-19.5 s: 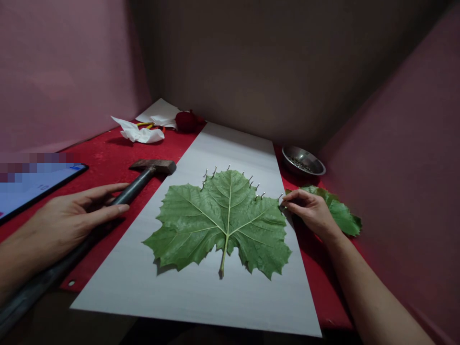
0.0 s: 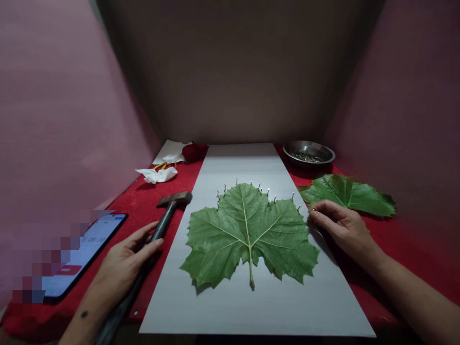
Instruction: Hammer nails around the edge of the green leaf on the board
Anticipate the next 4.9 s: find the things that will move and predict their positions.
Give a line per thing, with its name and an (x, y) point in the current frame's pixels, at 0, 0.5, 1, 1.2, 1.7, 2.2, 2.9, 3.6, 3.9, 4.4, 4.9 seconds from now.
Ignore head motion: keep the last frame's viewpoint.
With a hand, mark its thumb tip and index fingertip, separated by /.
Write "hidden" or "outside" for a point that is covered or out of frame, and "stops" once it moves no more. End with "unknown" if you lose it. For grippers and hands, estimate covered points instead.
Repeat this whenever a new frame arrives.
hammer with dark handle: hidden (150, 249) (148, 251) (150, 250) (148, 252) (148, 252) (148, 251) (148, 251) (148, 251) (148, 251) (139, 253)
small metal nail: (310, 211) (312, 214) (303, 205) (298, 201) (209, 204) (203, 204) stops

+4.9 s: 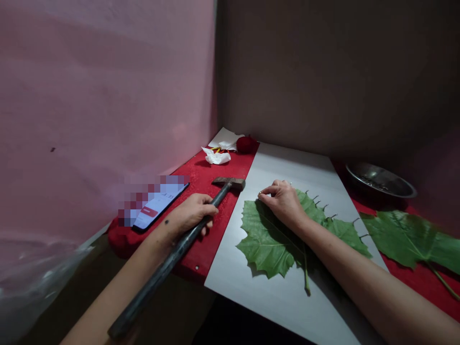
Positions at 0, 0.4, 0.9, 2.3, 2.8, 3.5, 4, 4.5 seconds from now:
hammer with dark handle: (206, 217) (218, 209) (236, 204) (238, 192) (244, 199) (238, 204) (231, 212) (231, 228)
left hand: (220, 212)/(217, 214) (229, 213)/(240, 192) (238, 213)/(244, 185) (234, 208)/(243, 180) (240, 214)/(250, 184) (235, 216)/(245, 188) (225, 226)/(236, 200) (222, 246)/(233, 215)
right hand: (262, 194)/(259, 198) (261, 194)/(258, 197) (261, 194)/(258, 197) (262, 196)/(258, 200) (263, 196)/(258, 200) (265, 196)/(258, 196) (275, 181)/(267, 181) (287, 233)/(282, 229)

